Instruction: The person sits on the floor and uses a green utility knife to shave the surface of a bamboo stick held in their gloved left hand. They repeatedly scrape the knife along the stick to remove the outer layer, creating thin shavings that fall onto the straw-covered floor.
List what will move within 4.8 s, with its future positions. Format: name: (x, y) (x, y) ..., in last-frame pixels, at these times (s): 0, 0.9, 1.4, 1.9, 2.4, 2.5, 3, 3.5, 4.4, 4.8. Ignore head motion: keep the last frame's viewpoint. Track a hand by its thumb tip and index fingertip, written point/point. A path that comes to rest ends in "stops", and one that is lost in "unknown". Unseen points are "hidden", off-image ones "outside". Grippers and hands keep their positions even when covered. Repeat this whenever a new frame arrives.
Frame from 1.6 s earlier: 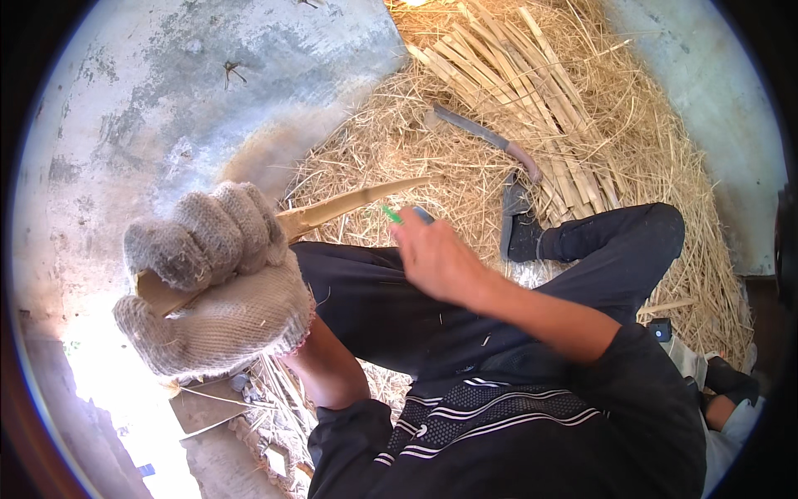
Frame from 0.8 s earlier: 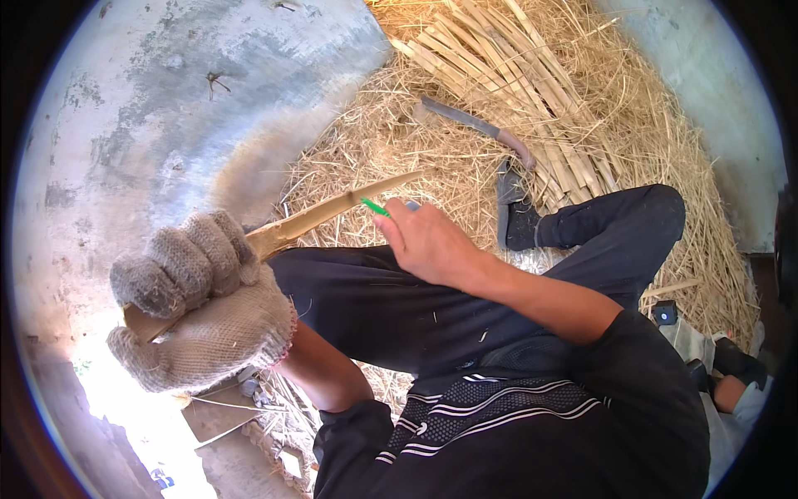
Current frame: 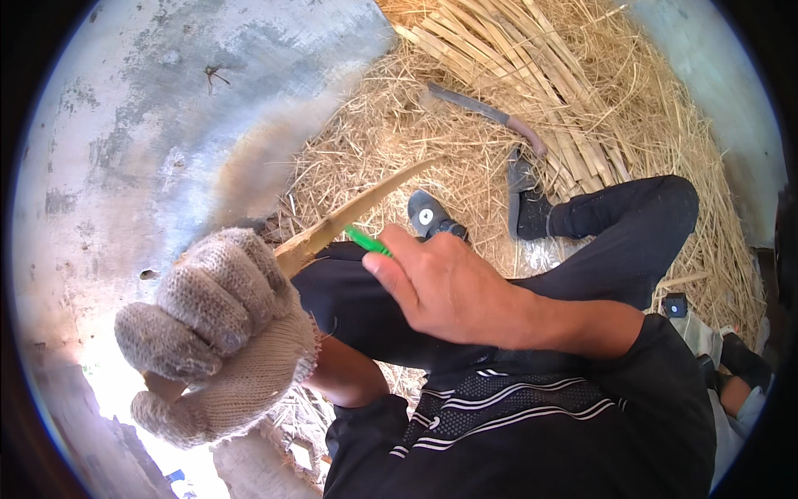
bamboo stick: (319, 235) (327, 239) (333, 224) (335, 225) (313, 219) (311, 224) (349, 211) (342, 210) (313, 212) (284, 226)
green utility knife: (363, 240) (385, 216) (409, 200) (386, 197) (395, 185) (409, 188) (505, 181) (395, 195) (397, 187) (407, 189)
left hand: (150, 402)/(210, 379) (142, 397)/(196, 377) (133, 369)/(188, 358) (140, 381)/(195, 368) (121, 339)/(170, 332) (120, 342)/(168, 337) (125, 355)/(185, 344) (132, 339)/(187, 339) (119, 319)/(166, 323) (114, 345)/(159, 332)
right hand: (374, 263)/(398, 257) (390, 231)/(409, 231) (407, 210)/(423, 216) (392, 210)/(408, 217) (397, 201)/(413, 204) (408, 199)/(424, 202) (501, 192)/(508, 189) (405, 205)/(412, 200) (405, 196)/(413, 192) (415, 197)/(427, 193)

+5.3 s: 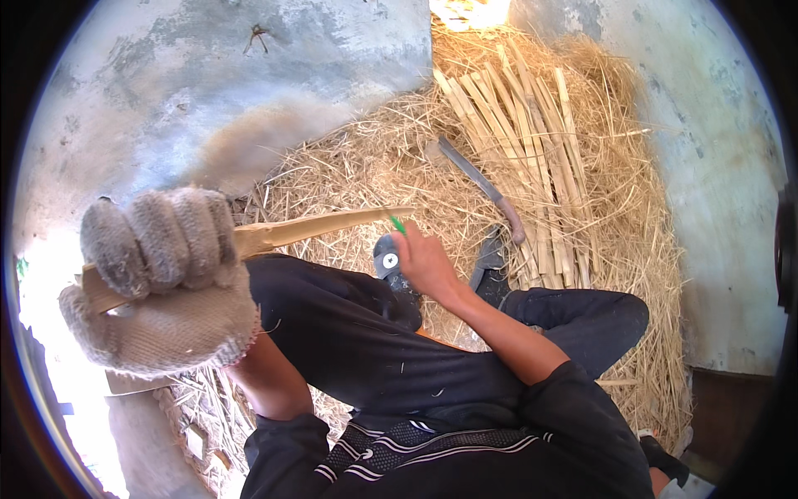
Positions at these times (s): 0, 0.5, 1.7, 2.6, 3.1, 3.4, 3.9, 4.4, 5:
bamboo stick: (294, 230) (308, 242) (295, 250) (312, 235) (310, 236) (318, 230) (312, 236) (324, 259) (335, 259)
green utility knife: (398, 226) (411, 230) (358, 252) (407, 230) (379, 225) (420, 235) (349, 248) (348, 259) (342, 267)
left hand: (70, 293)/(127, 290) (89, 343)/(145, 329) (112, 372)/(155, 371) (102, 329)/(144, 330) (85, 320)/(134, 324) (88, 316)/(140, 321) (90, 311)/(149, 328) (108, 363)/(173, 359) (115, 389)/(179, 370)
right hand: (398, 237)/(407, 235) (408, 236)/(420, 237) (365, 269)/(379, 262) (396, 242)/(405, 240) (394, 244)/(402, 239) (424, 245)/(431, 247) (345, 275)/(359, 263) (364, 276)/(378, 264) (352, 290)/(370, 275)

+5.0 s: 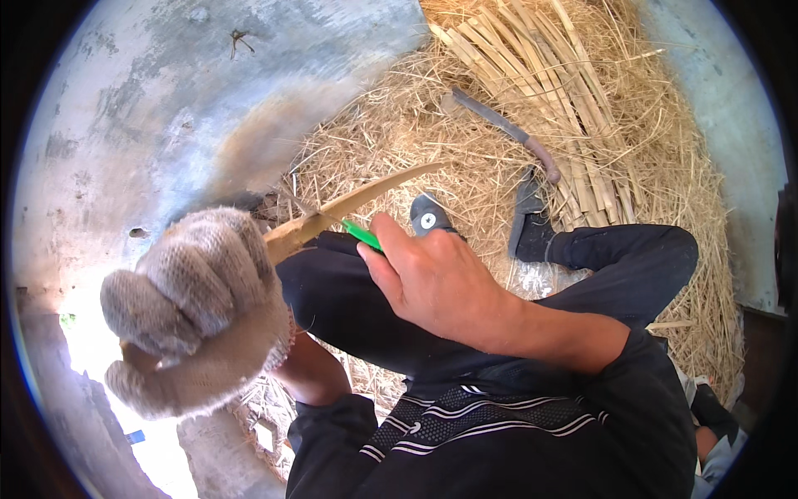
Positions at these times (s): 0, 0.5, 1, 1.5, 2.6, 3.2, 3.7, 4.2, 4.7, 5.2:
bamboo stick: (318, 221) (300, 267) (323, 255) (316, 230) (364, 206) (355, 189) (334, 190) (321, 196) (319, 200) (312, 220)
green utility knife: (358, 233) (405, 212) (363, 239) (437, 192) (444, 183) (499, 191) (435, 179) (430, 179) (484, 179) (424, 185)
left hand: (121, 379)/(185, 358) (126, 379)/(190, 351) (141, 396)/(196, 362) (116, 355)/(174, 343) (122, 377)/(189, 355) (100, 318)/(170, 313) (109, 324)/(159, 321) (104, 334)/(161, 333) (110, 335)/(164, 325) (128, 351)/(175, 343)
right hand: (371, 255)/(388, 236) (412, 234)/(423, 225) (383, 251)/(397, 237) (431, 211)/(441, 206) (439, 193)/(447, 188) (496, 201)/(501, 202) (432, 188)/(440, 188) (431, 190)/(438, 190) (479, 184)/(487, 184) (429, 193)/(439, 191)

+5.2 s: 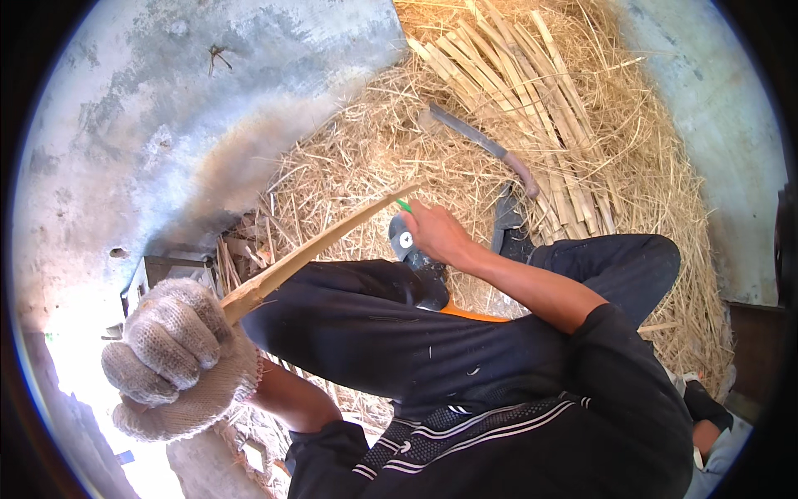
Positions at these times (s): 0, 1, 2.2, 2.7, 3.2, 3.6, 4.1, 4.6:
bamboo stick: (292, 262) (295, 255) (280, 245) (293, 273) (267, 277) (338, 362) (346, 389) (376, 393)
green utility knife: (404, 206) (422, 199) (407, 196) (477, 203) (412, 217) (365, 338) (355, 299) (382, 310)
left hand: (121, 403)/(164, 391) (115, 398)/(160, 386) (108, 348)/(142, 352) (144, 403)/(178, 401) (115, 398)/(146, 385) outside/(285, 460) outside/(292, 472) outside/(302, 470)
right hand: (409, 214)/(419, 212) (422, 203)/(432, 201) (410, 203)/(415, 199) (478, 210)/(484, 207) (409, 230)/(419, 227) (383, 360)/(391, 337) (377, 319)/(393, 308) (396, 330)/(409, 312)

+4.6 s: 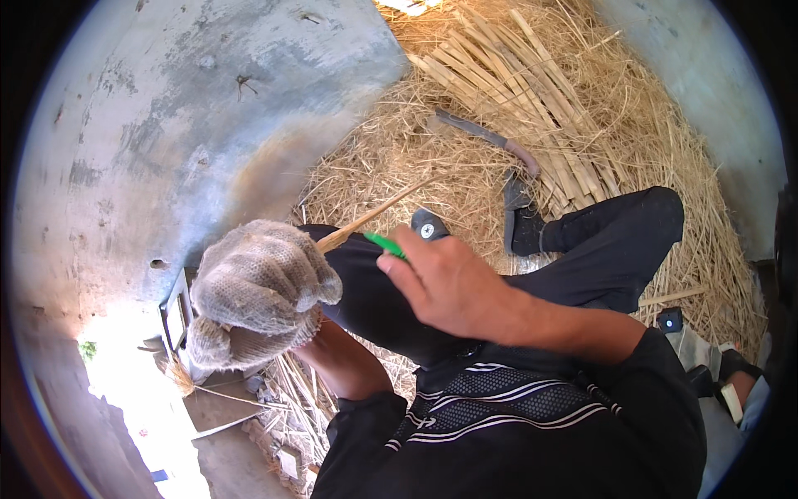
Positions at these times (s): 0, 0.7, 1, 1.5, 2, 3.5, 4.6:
bamboo stick: (347, 230) (346, 227) (346, 224) (328, 227) (326, 211) (333, 191) (357, 193)
green utility knife: (382, 242) (374, 243) (382, 228) (455, 222) (382, 208) (400, 193) (398, 209)
left hand: (213, 338)/(290, 323) (203, 340)/(276, 328) (205, 318)/(272, 316) (173, 297)/(234, 294) (166, 275)/(231, 274) (172, 243)/(227, 246) (184, 227)/(256, 245)
right hand: (392, 256)/(406, 247) (392, 254)/(403, 245) (402, 235)/(411, 227) (454, 223)/(458, 217) (383, 228)/(394, 218) (398, 208)/(407, 201) (402, 219)/(413, 212)

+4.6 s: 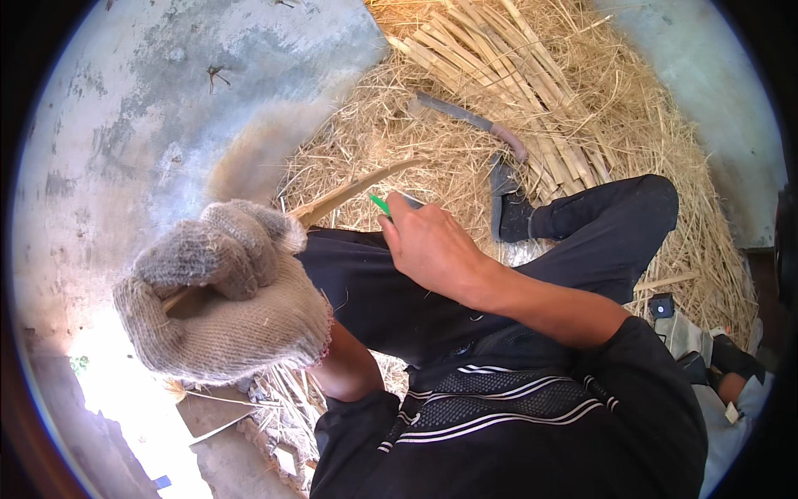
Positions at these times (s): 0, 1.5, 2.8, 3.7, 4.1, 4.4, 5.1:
bamboo stick: (329, 201) (319, 211) (342, 198) (328, 192) (315, 186) (325, 185) (301, 185)
green utility knife: (379, 203) (347, 193) (381, 203) (423, 194) (421, 167) (408, 184) (380, 175)
left hand: (134, 264)/(215, 277) (128, 257)/(195, 236) (133, 254)/(216, 295) (127, 260)/(213, 295) (117, 273)/(204, 313) (117, 296)/(208, 313) (114, 260)/(170, 286)
right hand: (384, 214)/(395, 206) (365, 214)/(376, 197) (386, 222)/(397, 211) (424, 216)/(425, 206) (419, 196)/(428, 187) (400, 200)/(409, 196) (379, 194)/(388, 188)

